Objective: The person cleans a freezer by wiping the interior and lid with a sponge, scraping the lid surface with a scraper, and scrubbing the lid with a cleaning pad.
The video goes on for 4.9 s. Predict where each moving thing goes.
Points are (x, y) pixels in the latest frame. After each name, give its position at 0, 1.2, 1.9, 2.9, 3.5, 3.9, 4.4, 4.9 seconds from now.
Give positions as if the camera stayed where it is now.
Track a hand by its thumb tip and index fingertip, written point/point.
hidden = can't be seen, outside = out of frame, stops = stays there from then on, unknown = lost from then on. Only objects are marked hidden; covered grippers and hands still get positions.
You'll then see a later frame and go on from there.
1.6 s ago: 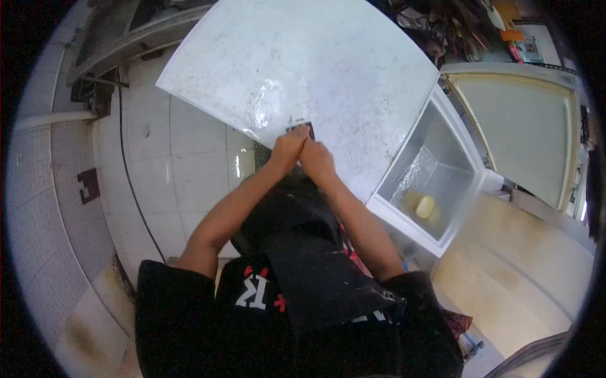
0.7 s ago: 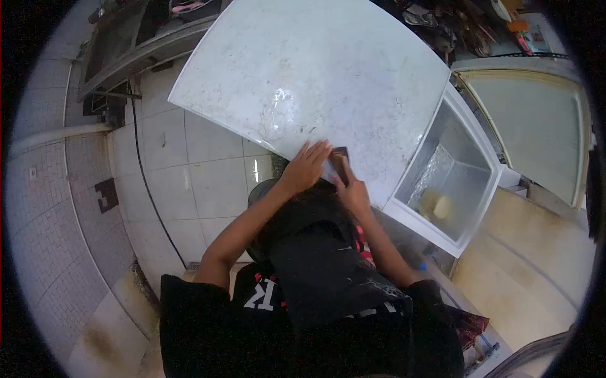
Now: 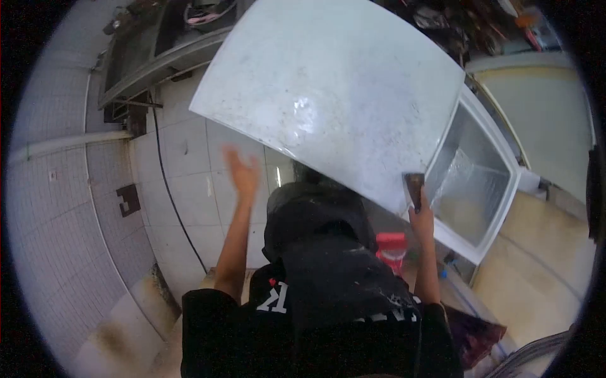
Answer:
metal scraper with yellow handle: (415, 192) (321, 115) (304, 35) (299, 111) (293, 142) (295, 144) (287, 146) (208, 99)
left hand: (252, 156)/(233, 146) (262, 90)/(252, 76) (258, 94)/(245, 80) (290, 265)/(288, 266) (306, 263)/(305, 262) (294, 265)/(294, 261) (263, 256)/(260, 251) (278, 247)/(278, 246)
right hand: (414, 206)/(426, 185) (329, 130)/(324, 114) (307, 49)/(308, 43) (302, 117)/(302, 100) (303, 154)/(297, 135) (308, 154)/(297, 137) (303, 155)/(286, 140) (218, 105)/(210, 96)

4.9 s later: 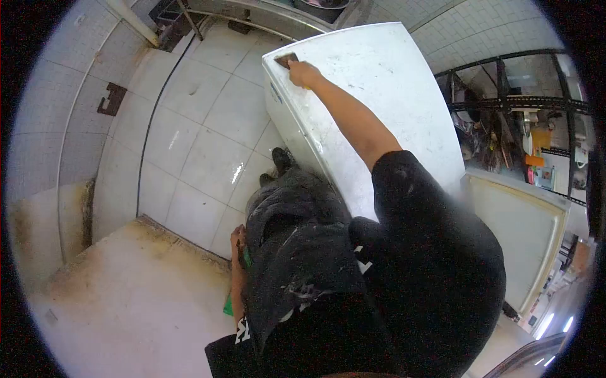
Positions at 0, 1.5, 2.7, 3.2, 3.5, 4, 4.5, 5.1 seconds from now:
metal scraper with yellow handle: (289, 62) (304, 61) (304, 51) (299, 21) (297, 69) (296, 28) (280, 38) (317, 47)
left hand: (243, 227)/(242, 225) (237, 231)/(236, 231) (252, 239)/(250, 236) (243, 234)/(241, 232) (245, 232)/(244, 229) (249, 235)/(249, 232) (245, 239)/(245, 233) (236, 242)/(234, 237)
right hand: (294, 73)/(290, 61) (308, 69)/(307, 67) (307, 62)/(303, 51) (299, 28)/(300, 13) (301, 78)/(298, 68) (291, 40)/(296, 22) (291, 42)/(287, 23) (325, 57)/(327, 46)

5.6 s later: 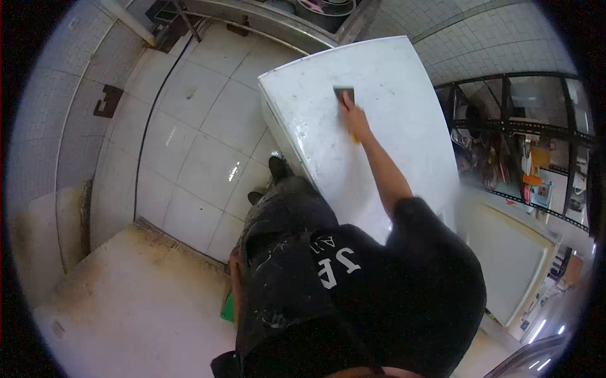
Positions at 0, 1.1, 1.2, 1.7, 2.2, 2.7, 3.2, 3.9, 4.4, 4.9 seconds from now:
metal scraper with yellow handle: (346, 98) (327, 57) (346, 62) (352, 136) (357, 139) (400, 92) (387, 75) (347, 53) (359, 54) (358, 58)
left hand: (239, 245)/(236, 241) (224, 236)/(222, 231) (223, 230)/(220, 225) (236, 253)/(233, 248) (216, 219)/(215, 214) (224, 247)/(222, 241) (236, 250)/(233, 246) (227, 235)/(226, 232) (238, 245)/(235, 241) (230, 235)/(227, 232)
right hand: (341, 106)/(345, 93) (324, 64)/(326, 52) (340, 74)/(343, 59) (349, 144)/(354, 128) (354, 145)/(358, 132) (392, 97)/(395, 94) (382, 80)/(386, 72) (348, 60)/(345, 51) (354, 61)/(356, 52) (356, 65)/(354, 58)

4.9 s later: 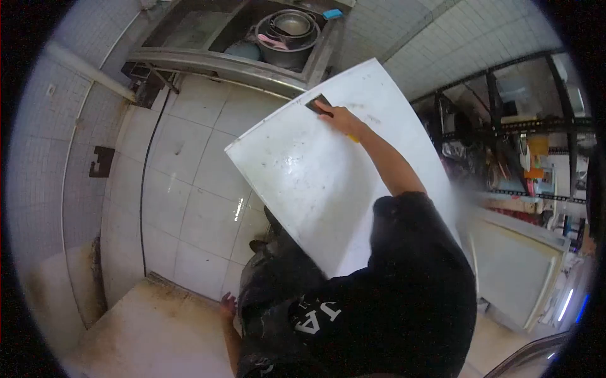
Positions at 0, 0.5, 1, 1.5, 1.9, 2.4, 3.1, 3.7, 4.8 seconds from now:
metal scraper with yellow handle: (322, 107) (315, 136) (337, 137) (365, 93) (368, 87) (381, 73) (398, 107) (403, 99) (215, 282)
left hand: (231, 297)/(229, 293) (230, 291)/(227, 286) (222, 293)/(219, 286) (233, 303)/(235, 300) (226, 292)/(227, 291) (225, 289)/(223, 285) (204, 276)/(201, 270) (216, 306)/(217, 301) (241, 322)/(239, 319)
right hand: (321, 117)/(318, 106) (318, 155)/(315, 130) (333, 137)/(338, 129) (362, 93)/(365, 91) (367, 80)/(369, 84) (378, 76)/(379, 77) (389, 109)/(390, 108) (393, 99)/(394, 97) (228, 294)/(217, 283)

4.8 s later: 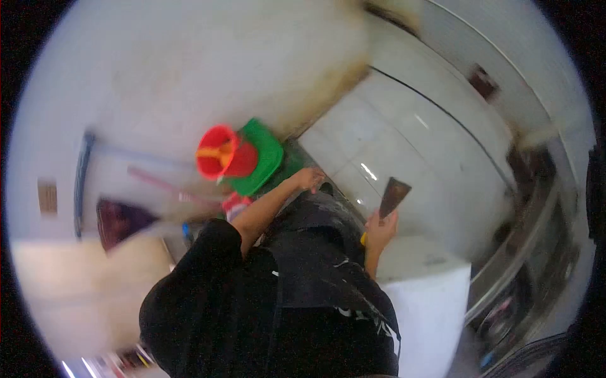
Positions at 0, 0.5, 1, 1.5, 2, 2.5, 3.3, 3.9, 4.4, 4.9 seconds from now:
metal scraper with yellow handle: (391, 200) (311, 160) (207, 164) (224, 164) hidden hidden hidden hidden hidden hidden
dark scouring pad: hidden (225, 143) (225, 143) (205, 177) (187, 213) (172, 247) (226, 274) (235, 316) (284, 325) (286, 326)
left hand: (322, 179)/(323, 175) (220, 192)/(221, 188) (216, 213)/(219, 213) (260, 268)/(268, 267) (224, 275)/(226, 275) (198, 277)/(202, 288) (202, 284)/(212, 290) (200, 286)/(209, 291) (255, 247)/(263, 248) (265, 224)/(272, 225)
right hand: (379, 213)/(393, 207) (312, 170)/(317, 175) (208, 160)/(213, 157) (225, 150)/(227, 147) (216, 142)/(219, 138) (168, 249)/(172, 248) (229, 278)/(231, 279) (230, 316)/(234, 318) (275, 326)/(284, 330) (283, 319)/(287, 332)

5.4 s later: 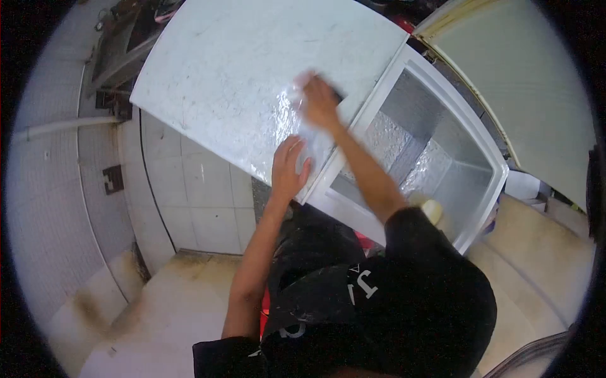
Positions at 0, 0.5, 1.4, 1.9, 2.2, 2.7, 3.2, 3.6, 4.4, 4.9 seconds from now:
dark scouring pad: (329, 93) (359, 51) (218, 117) (179, 109) (243, 113) (207, 23) (212, 19) outside (151, 61) (175, 19)
left hand: (310, 160)/(307, 144) (230, 279)/(220, 276) (161, 159)/(154, 145) (164, 138)/(157, 126) (160, 113)/(153, 113) (153, 108)/(143, 110) (154, 110)/(145, 108) (169, 99)/(163, 90) (185, 105)/(192, 86) (186, 108)/(195, 89)
right hand: (299, 100)/(302, 82) (323, 47)/(336, 30) (190, 136)/(199, 107) (157, 122)/(164, 100) (240, 121)/(243, 102) (199, 30)/(210, 13) (202, 30)/(213, 20) (213, 7)/outside (151, 65)/(151, 58) (175, 24)/(176, 22)

